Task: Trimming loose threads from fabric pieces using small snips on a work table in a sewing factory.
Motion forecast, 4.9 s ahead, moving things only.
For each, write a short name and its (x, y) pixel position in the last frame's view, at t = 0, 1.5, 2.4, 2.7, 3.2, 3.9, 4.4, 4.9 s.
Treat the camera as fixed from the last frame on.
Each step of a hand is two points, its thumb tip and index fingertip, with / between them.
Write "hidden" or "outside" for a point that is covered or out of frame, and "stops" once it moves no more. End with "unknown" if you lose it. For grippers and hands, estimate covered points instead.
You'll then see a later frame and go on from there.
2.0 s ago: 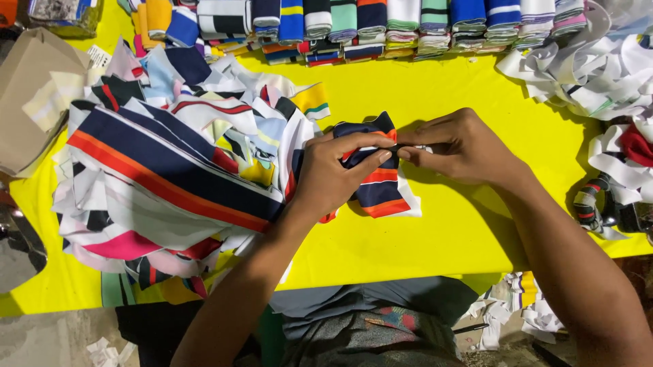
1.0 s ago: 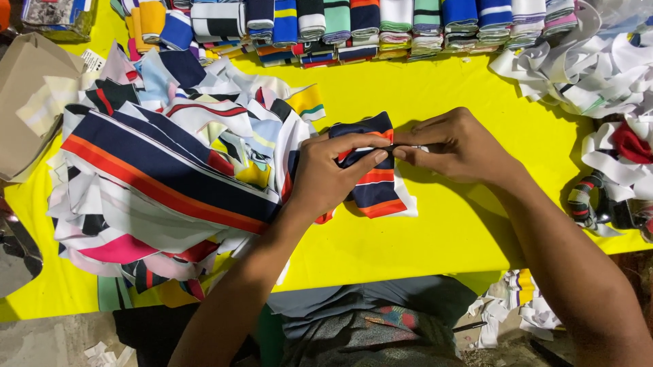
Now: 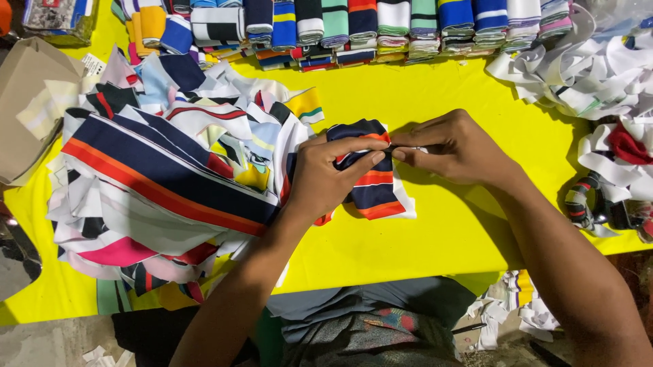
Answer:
small black thread snips: (405, 149) (404, 150) (406, 148) (407, 150) (405, 150) (404, 151) (405, 149) (432, 124)
left hand: (382, 153)/(385, 141) (382, 156)/(387, 143) (380, 151)/(384, 140) (382, 154)/(386, 139) (381, 153)/(386, 139) (382, 153)/(387, 140) (380, 150)/(385, 135) (385, 164)/(393, 128)
right hand: (396, 153)/(380, 143) (393, 154)/(377, 145) (400, 148)/(383, 140) (399, 153)/(383, 144) (398, 154)/(380, 143) (394, 156)/(377, 146) (398, 152)/(380, 144) (412, 145)/(394, 113)

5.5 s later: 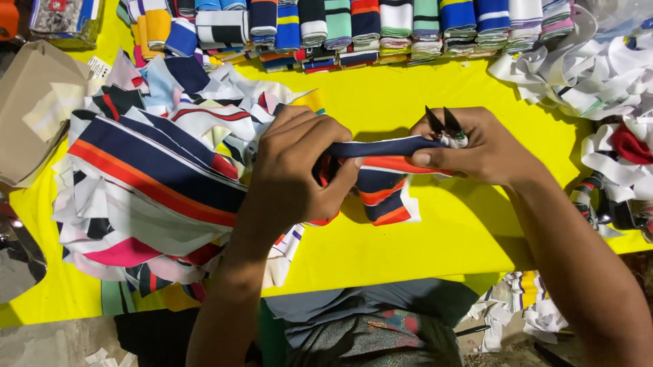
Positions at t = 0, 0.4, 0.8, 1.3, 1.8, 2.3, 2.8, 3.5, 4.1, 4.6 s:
navy, orange and white striped fabric strip: (375, 163) (369, 158) (360, 146) (366, 158) (368, 159) (368, 163) (360, 162) (357, 161) (358, 161) (362, 164)
small black thread snips: (448, 128) (448, 115) (437, 100) (429, 113) (421, 115) (416, 121) (408, 114) (399, 135) (400, 139) (397, 142)
left hand: (356, 155)/(344, 149) (347, 150)/(337, 141) (329, 103)/(337, 102) (366, 147)/(369, 143) (369, 147)/(383, 135) (376, 152)/(388, 143) (365, 140)/(371, 131) (365, 137)/(370, 125) (364, 139)/(371, 127) (368, 146)/(376, 134)
right hand: (421, 158)/(411, 149) (416, 139)/(409, 132) (403, 125)/(416, 129) (396, 133)/(396, 132) (393, 137)/(390, 137) (395, 129)/(389, 122) (401, 124)/(403, 109) (396, 137)/(375, 130) (398, 143)/(389, 137) (391, 146)/(387, 143)

